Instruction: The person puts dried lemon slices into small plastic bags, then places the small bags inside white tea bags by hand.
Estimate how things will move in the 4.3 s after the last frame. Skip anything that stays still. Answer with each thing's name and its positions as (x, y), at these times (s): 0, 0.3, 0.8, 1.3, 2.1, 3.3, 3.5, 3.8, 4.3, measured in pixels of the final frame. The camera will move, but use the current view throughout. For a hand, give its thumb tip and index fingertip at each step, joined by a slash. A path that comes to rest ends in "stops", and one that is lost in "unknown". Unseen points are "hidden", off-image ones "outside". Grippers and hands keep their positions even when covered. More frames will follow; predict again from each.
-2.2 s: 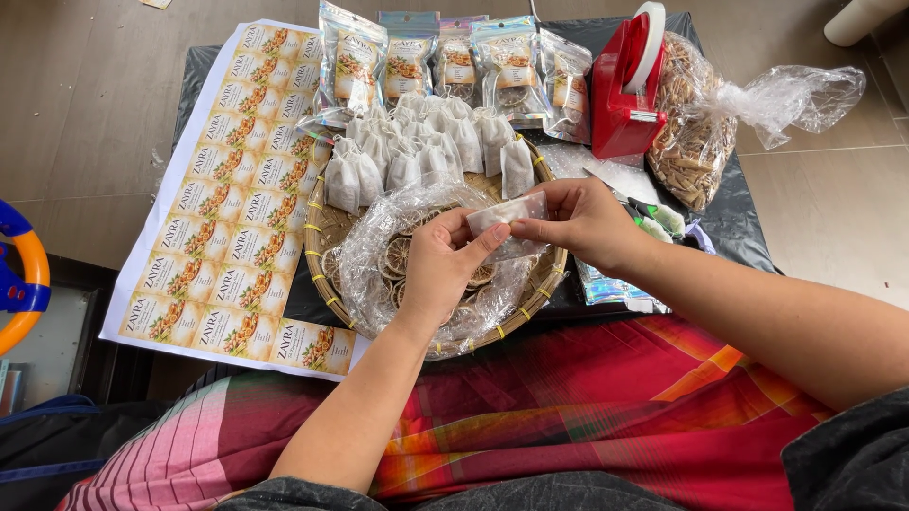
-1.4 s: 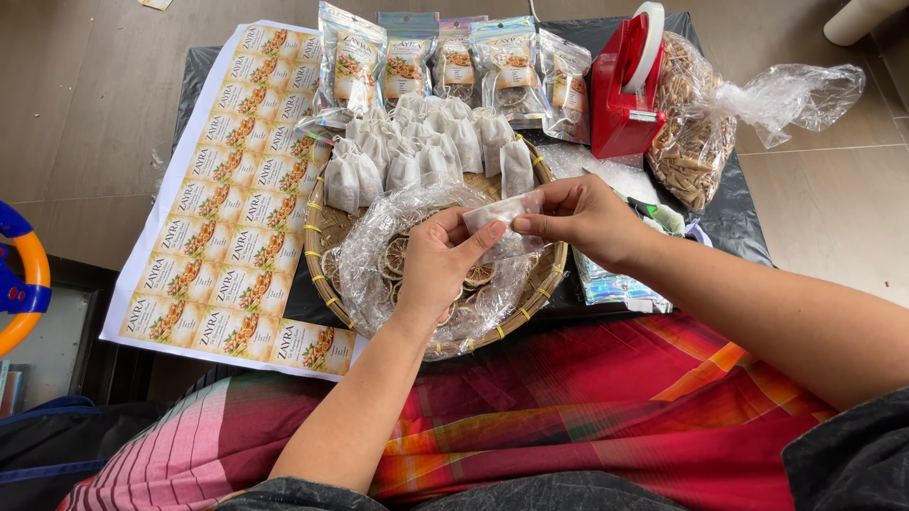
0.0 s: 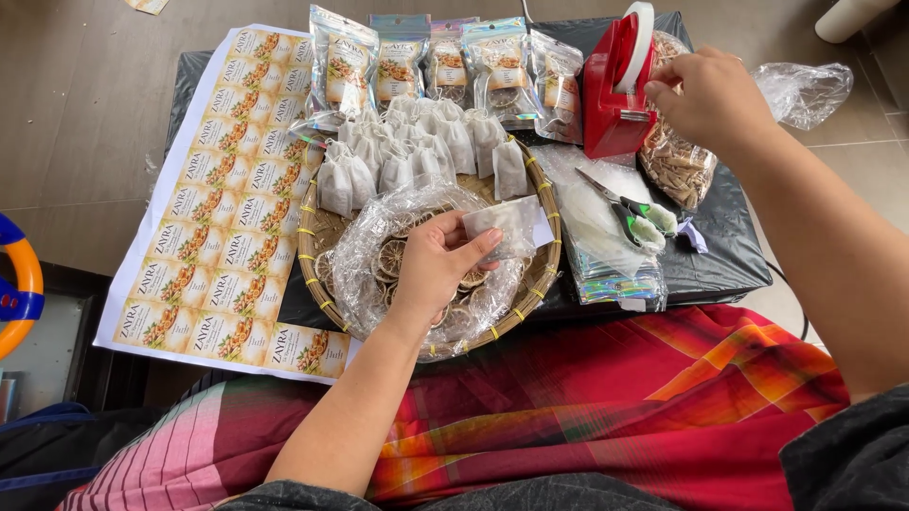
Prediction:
right hand: (651, 85)/(656, 89) (645, 85)/(640, 114) (634, 99)/(636, 109) (636, 90)/(639, 110) (643, 94)/(644, 101) (638, 134)/(635, 144) (634, 137)/(629, 142) (629, 135)/(624, 141) (633, 137)/(631, 144)

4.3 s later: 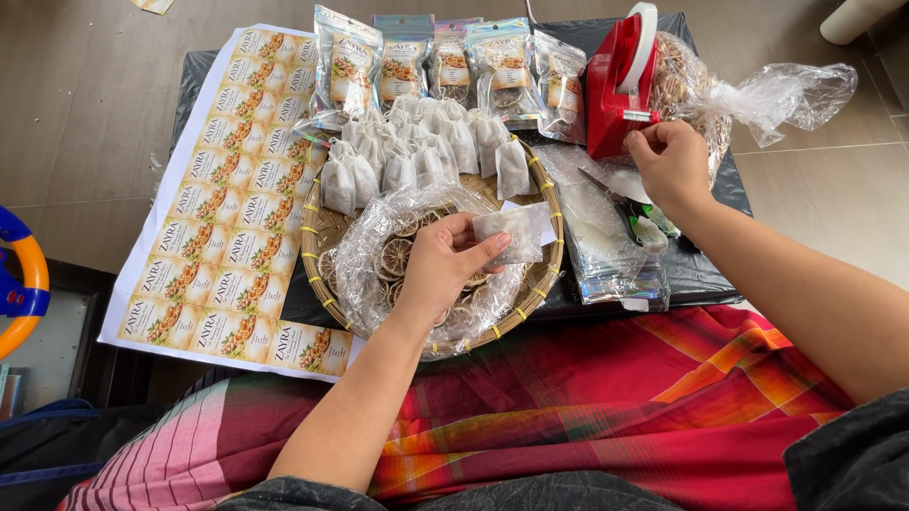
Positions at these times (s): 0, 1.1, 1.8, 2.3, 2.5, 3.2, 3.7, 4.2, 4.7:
white tea bag and dried lemon slice in a small clear bag: (510, 234) (503, 228) (503, 228) (497, 230) (496, 230) (497, 224) (501, 223) (496, 218) (496, 217)
piece of clear tape: (629, 139) (553, 171) (517, 202) (499, 226) (500, 227) (495, 232) (495, 236) hidden hidden
left hand: (509, 236)/(501, 229) (504, 230)/(495, 222) (506, 230)/(497, 222) (503, 232)/(497, 226) (503, 233)/(498, 226) (504, 232)/(497, 220) (509, 238)/(499, 218) (498, 233)/(489, 210) (495, 232)/(486, 209)
right hand: (637, 137)/(635, 145) (559, 175)/(557, 176) (540, 227)/(517, 199) (535, 233)/(495, 224) (539, 229)/(499, 222) (534, 238)/(493, 233) (528, 239)/(491, 234) (529, 246)/(491, 240) (524, 256)/(496, 256)

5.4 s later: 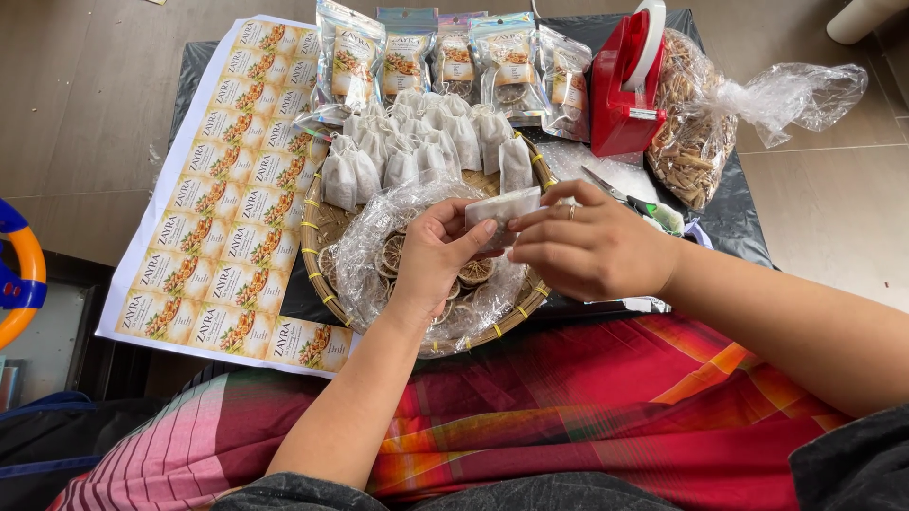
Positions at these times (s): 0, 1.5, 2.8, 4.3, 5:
white tea bag and dried lemon slice in a small clear bag: (501, 214) (504, 235) (504, 233) (510, 234) (515, 233)
left hand: (503, 225)/(495, 209) (515, 234)/(507, 222) (516, 234)/(512, 226) (519, 247)/(510, 227) (525, 250)/(514, 227)
right hand: (526, 264)/(511, 259) (533, 240)/(535, 231) (521, 238)/(531, 228) (545, 239)/(539, 219) (544, 236)/(543, 206)

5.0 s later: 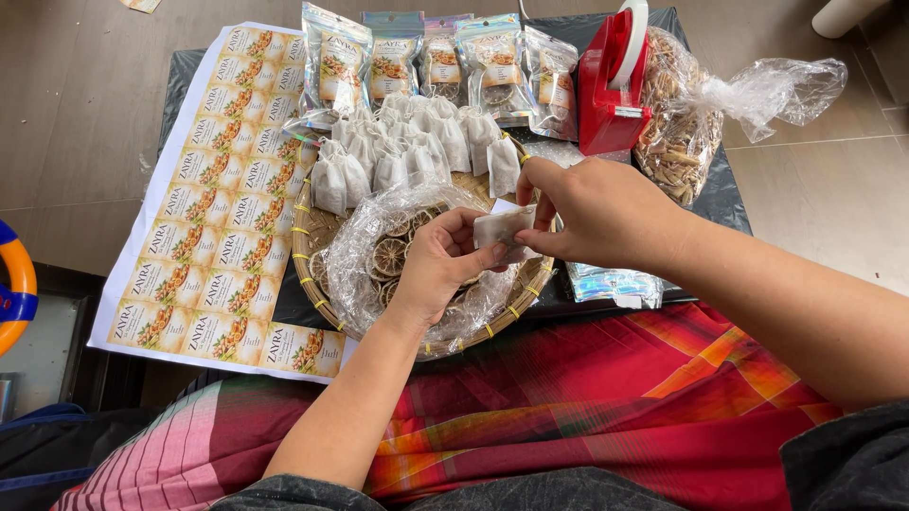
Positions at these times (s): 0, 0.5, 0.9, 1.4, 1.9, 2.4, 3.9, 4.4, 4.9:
white tea bag and dried lemon slice in a small clear bag: (503, 233) (507, 236) (507, 234) (508, 233) (503, 230) (448, 180) (517, 237) (505, 232) (505, 236)
left hand: (513, 250)/(502, 226) (510, 252)/(501, 227) (510, 252)/(501, 226) (506, 252)/(498, 227) (503, 246)/(496, 226) (449, 203)/(433, 187) (488, 226)/(491, 233) (506, 243)/(489, 219) (501, 241)/(489, 225)
right hand: (531, 235)/(530, 205) (530, 238)/(523, 197) (528, 235)/(530, 205) (529, 229)/(531, 210) (524, 228)/(527, 206) (539, 198)/(528, 184) (521, 242)/(516, 234) (519, 231)/(514, 237) (520, 227)/(519, 250)

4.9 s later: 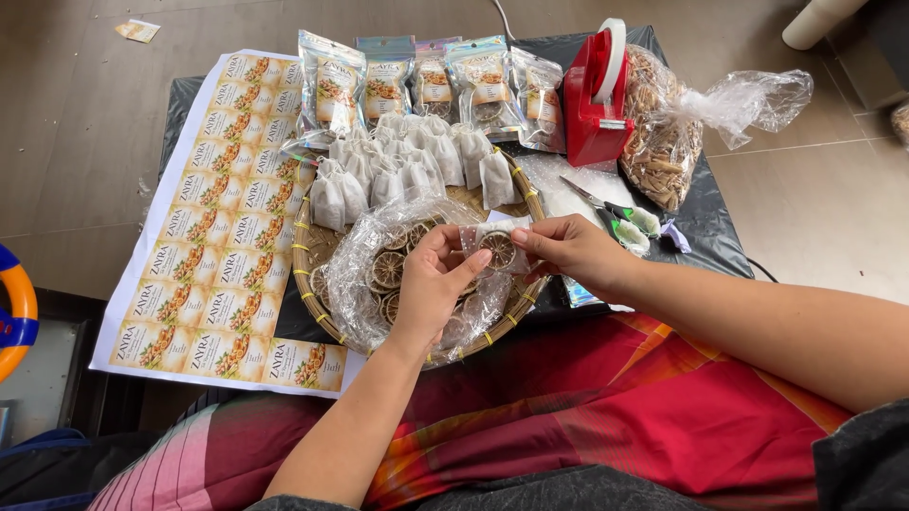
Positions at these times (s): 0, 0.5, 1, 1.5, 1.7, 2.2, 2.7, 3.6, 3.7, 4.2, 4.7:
white tea bag and dried lemon slice in a small clear bag: (497, 246) (500, 247) (500, 247) (502, 248) (502, 249) (504, 252) (507, 247) (511, 239) (510, 238) (510, 229) (508, 227)
right hand: (511, 237)/(511, 259) (513, 236)/(515, 263) (513, 235)/(519, 267) (515, 237)/(515, 266) (516, 238)/(516, 264) (516, 239)/(518, 267) (523, 235)/(516, 252) (531, 227)/(518, 237) (527, 233)/(516, 236) (523, 250)/(522, 236) (536, 238)/(532, 236)

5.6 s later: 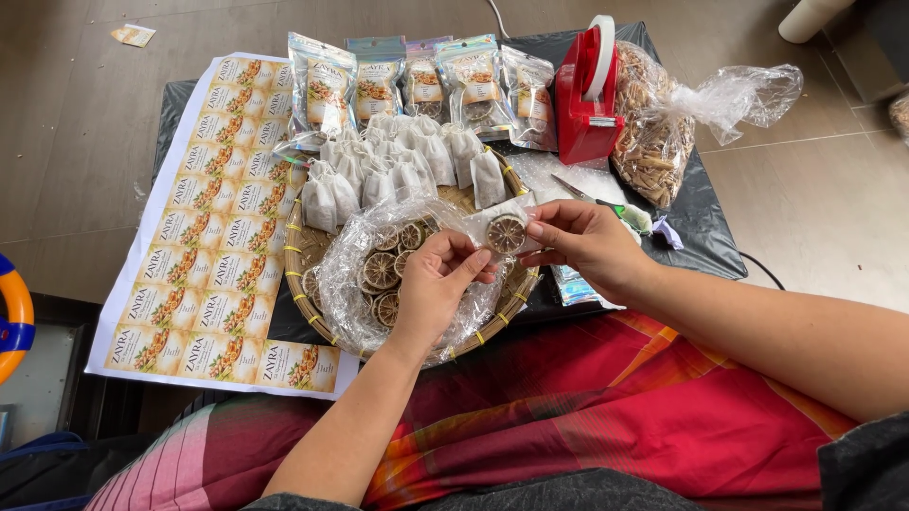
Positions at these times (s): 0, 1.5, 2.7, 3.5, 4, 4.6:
white tea bag and dried lemon slice in a small clear bag: (504, 231) (509, 220) (502, 201) stops
left hand: (489, 250)/(482, 252) (476, 242)/(467, 241) (459, 241)/(459, 234) (526, 264)/(528, 257) (557, 225)/(554, 220) (552, 212)/(553, 218)
right hand: (529, 228)/(522, 224) (535, 214)/(534, 220) (605, 184)/(595, 167) (589, 214)/(592, 210) (598, 212)/(603, 208) (594, 221)/(596, 212)

